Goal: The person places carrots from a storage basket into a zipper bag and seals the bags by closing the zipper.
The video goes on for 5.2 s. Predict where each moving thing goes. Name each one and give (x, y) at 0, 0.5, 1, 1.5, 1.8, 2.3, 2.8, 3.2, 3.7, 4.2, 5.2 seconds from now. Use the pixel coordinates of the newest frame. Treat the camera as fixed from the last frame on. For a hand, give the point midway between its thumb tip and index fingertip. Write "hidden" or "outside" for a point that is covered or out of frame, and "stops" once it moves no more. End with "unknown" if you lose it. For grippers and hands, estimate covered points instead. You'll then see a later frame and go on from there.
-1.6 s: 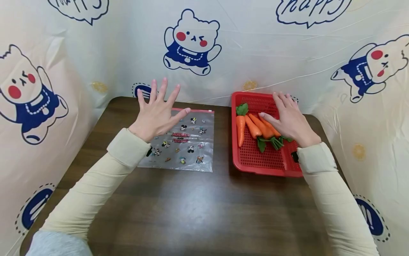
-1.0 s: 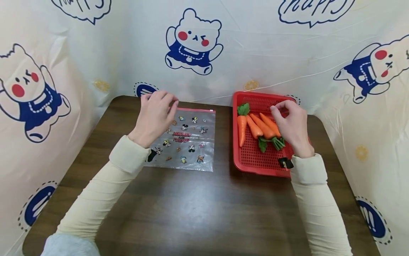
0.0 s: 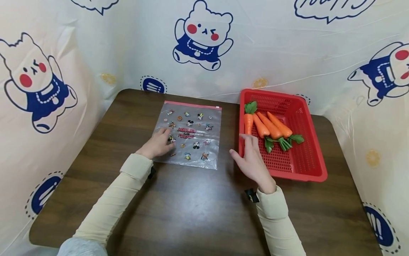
clear zipper bag with cartoon prints: (187, 134) (187, 134) (188, 133) (178, 142) (177, 143) (176, 144) (176, 143) (175, 144) (175, 144) (177, 146) (181, 147)
left hand: (166, 136) (171, 142) (171, 143) (167, 145) (166, 146) (170, 146) (160, 124) (159, 125) (159, 125) (152, 124) (161, 113)

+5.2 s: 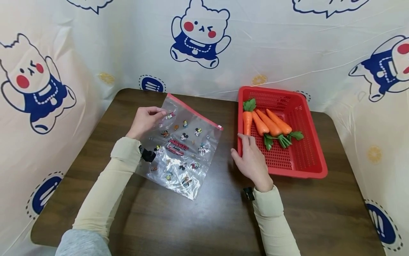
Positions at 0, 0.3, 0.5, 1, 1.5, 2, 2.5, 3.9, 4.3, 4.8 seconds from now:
clear zipper bag with cartoon prints: (178, 146) (182, 141) (184, 136) (186, 133) (189, 133) (188, 136) (198, 131) (192, 143) (193, 145) (195, 145)
left hand: (159, 112) (160, 108) (158, 108) (154, 112) (154, 110) (156, 105) (162, 102) (192, 123) (197, 129) (197, 127)
right hand: (229, 141) (230, 142) (230, 140) (237, 118) (229, 119) (226, 121) (223, 122) (194, 137) (196, 133) (199, 131)

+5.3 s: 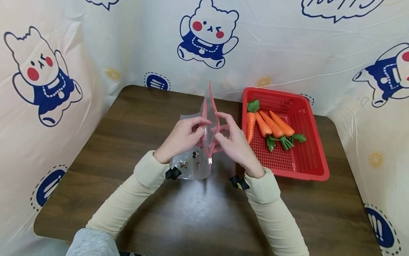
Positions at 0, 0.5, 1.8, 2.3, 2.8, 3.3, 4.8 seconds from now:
left hand: (201, 127) (196, 136) (190, 143) (187, 135) (186, 126) (186, 129) (190, 130)
right hand: (209, 124) (214, 127) (225, 131) (230, 130) (232, 130) (231, 129) (230, 127)

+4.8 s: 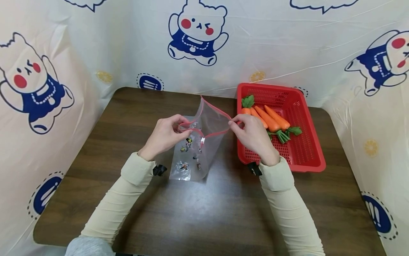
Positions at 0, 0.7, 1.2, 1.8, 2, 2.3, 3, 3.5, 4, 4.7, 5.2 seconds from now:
right hand: (224, 124) (241, 111) (265, 97) (275, 96) (276, 100) (276, 105) (278, 111) (278, 114) (278, 117) (276, 119) (274, 120)

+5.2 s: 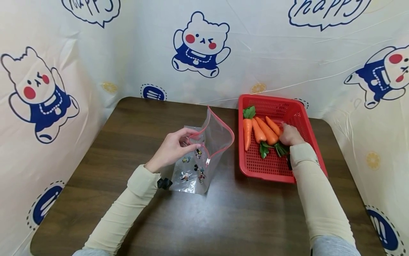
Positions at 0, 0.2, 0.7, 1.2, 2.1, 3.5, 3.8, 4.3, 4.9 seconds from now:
orange carrot with green leaves: (275, 127) (275, 127) (275, 127) (275, 128) (277, 124) (278, 117) (279, 115) (278, 112) (278, 109)
right hand: (275, 130) (275, 131) (274, 132) (275, 131) (276, 129) (275, 125) (275, 122) (273, 120) (274, 115)

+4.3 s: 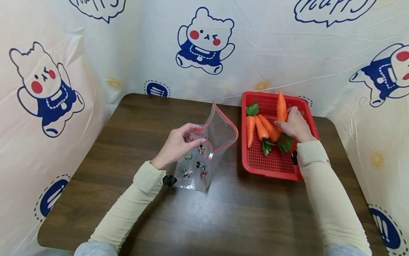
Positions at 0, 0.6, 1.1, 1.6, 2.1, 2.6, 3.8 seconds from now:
clear zipper bag with cartoon prints: (206, 149) (209, 148) (210, 147) (211, 147) (211, 147) (211, 147) (214, 145)
orange carrot with green leaves: (282, 109) (283, 106) (284, 102) (285, 100) (285, 96) (285, 92) (285, 85)
left hand: (198, 136) (200, 135) (201, 133) (202, 133) (203, 133) (203, 133) (207, 132)
right hand: (276, 117) (278, 112) (278, 108) (279, 106) (279, 103) (279, 96) (274, 87)

